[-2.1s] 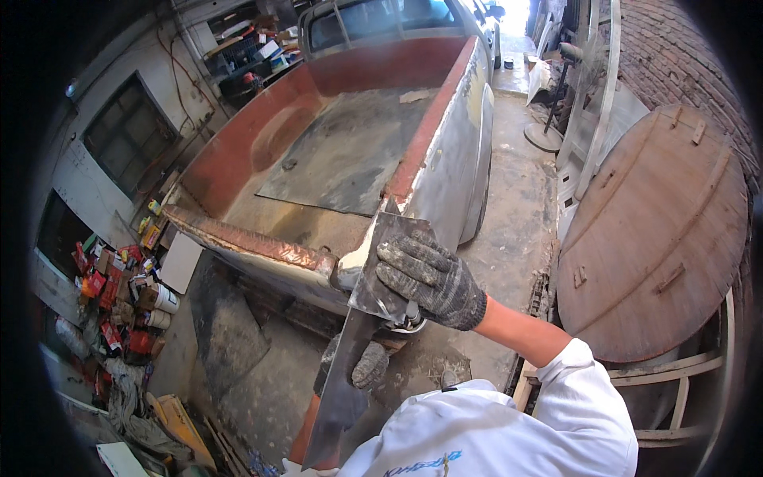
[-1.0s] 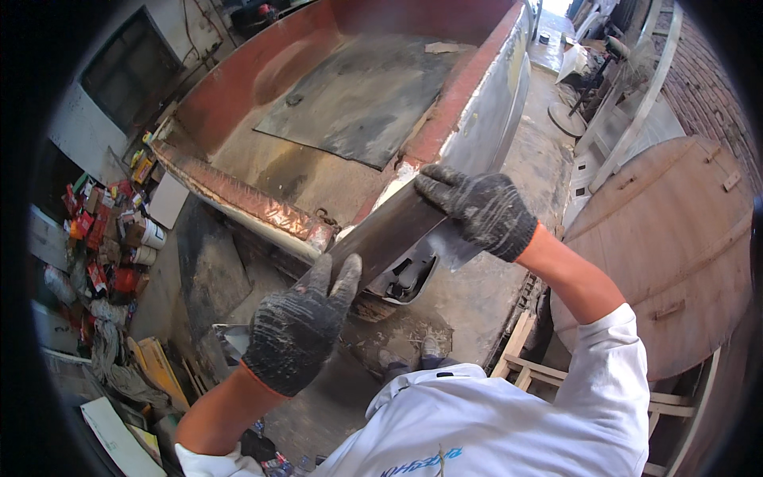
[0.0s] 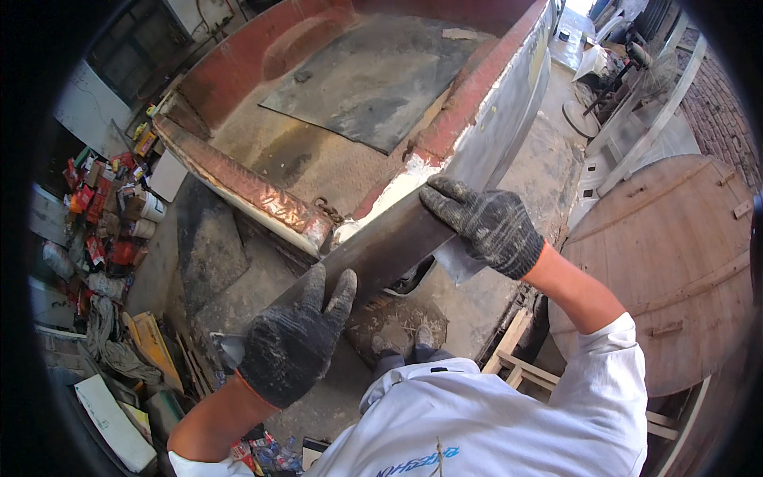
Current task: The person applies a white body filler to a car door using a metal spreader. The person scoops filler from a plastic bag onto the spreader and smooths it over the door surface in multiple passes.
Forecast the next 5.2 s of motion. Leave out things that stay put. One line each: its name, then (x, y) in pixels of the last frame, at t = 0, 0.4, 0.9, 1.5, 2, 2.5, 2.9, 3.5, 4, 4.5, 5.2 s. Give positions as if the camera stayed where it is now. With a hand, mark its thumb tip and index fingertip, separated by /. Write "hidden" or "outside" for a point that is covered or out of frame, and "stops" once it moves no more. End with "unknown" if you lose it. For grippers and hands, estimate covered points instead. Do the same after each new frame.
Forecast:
long dark flexible spreader blade: (358, 266) (350, 253) (355, 262) (337, 256) (352, 287) (353, 262) (359, 292) (167, 299) (189, 317) (200, 326) (204, 335)
small rectangular metal scraper: (463, 253) (453, 238) (456, 251) (444, 259) (464, 291) (458, 254) (477, 285) (519, 243) (447, 242) (421, 157) (376, 203)
left hand: (318, 325)/(344, 276) (313, 318)/(337, 263) (312, 323)/(338, 273) (291, 306)/(318, 265) (301, 334)/(328, 294) (317, 321)/(339, 272) (323, 350)/(350, 304) (192, 346)/(173, 327) (222, 357)/(202, 343) (228, 365)/(211, 352) (226, 373)/(215, 359)
right hand: (462, 233)/(431, 194) (448, 213)/(420, 183) (456, 225)/(422, 189) (448, 234)/(414, 195) (471, 262)/(433, 221) (464, 224)/(423, 190) (482, 260)/(445, 221) (525, 241)/(528, 225) (466, 238)/(454, 225) (456, 151)/(421, 152) (405, 203)/(374, 197)

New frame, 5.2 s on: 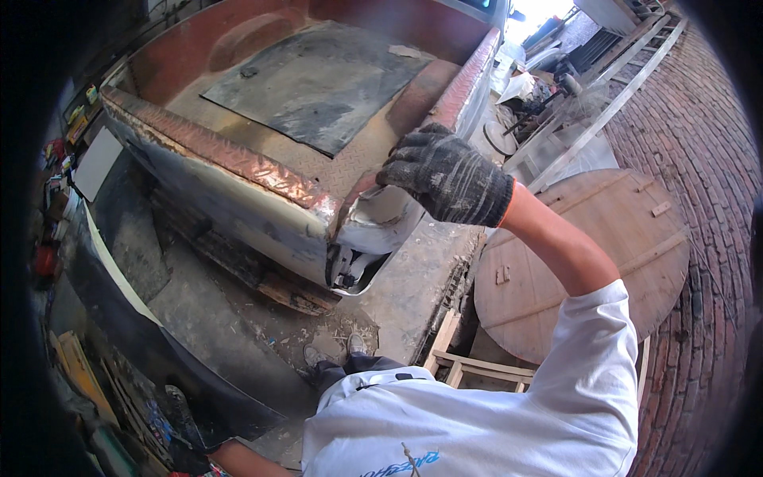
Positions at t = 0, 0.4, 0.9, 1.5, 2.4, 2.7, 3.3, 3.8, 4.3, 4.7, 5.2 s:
long dark flexible spreader blade: (148, 352) (148, 347) (156, 314) (291, 321) (250, 363) (224, 366) (81, 335) (92, 334) (168, 378) (166, 352) (137, 381)
small rectangular metal scraper: (387, 185) (376, 186) (399, 163) (366, 321) (322, 384) (285, 346) (226, 400) (188, 403) (177, 375) (223, 277) (156, 257)
left hand: (179, 398)/(164, 382) (180, 401)/(163, 380) (177, 380)/(161, 362) (269, 386)/(268, 335) (284, 442)/(268, 423) (237, 450)/(229, 444) (104, 385)/(86, 361) (142, 414)/(119, 378) (204, 448)/(205, 431) (176, 414)/(171, 385) (141, 404)/(161, 396)
right hand: (416, 187)/(386, 179) (409, 188)/(379, 188) (425, 167)/(414, 149) (375, 305)/(361, 289) (336, 387)/(341, 365) (298, 350)/(310, 331) (233, 402)/(237, 388) (194, 401)/(205, 384) (183, 379)/(211, 353) (222, 297)/(245, 264) (159, 264)/(170, 223)

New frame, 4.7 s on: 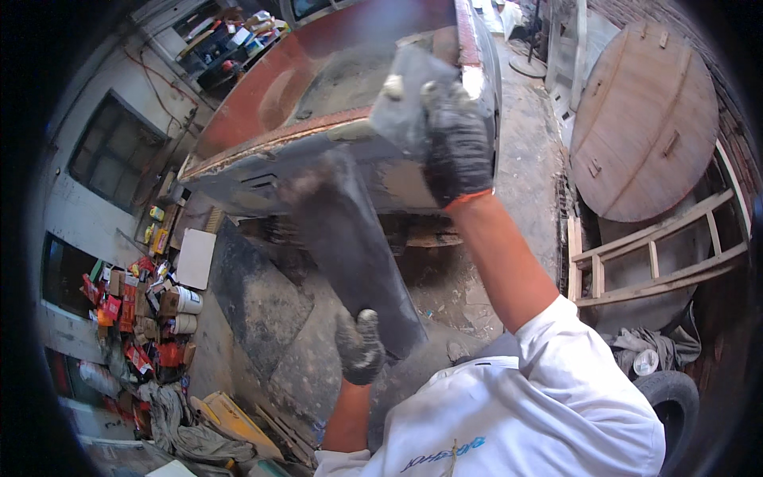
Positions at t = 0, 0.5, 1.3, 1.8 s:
long dark flexible spreader blade: (355, 253) (324, 303) (295, 282) (268, 269)
small rectangular metal scraper: (411, 101) (349, 150) (365, 270) (386, 269)
left hand: (370, 311)/(360, 294) (329, 324)/(349, 313) (287, 288)/(300, 286) (308, 308)/(298, 300)
right hand: (414, 112)/(420, 90) (355, 147)/(354, 127) (369, 286)/(369, 250) (393, 255)/(399, 248)

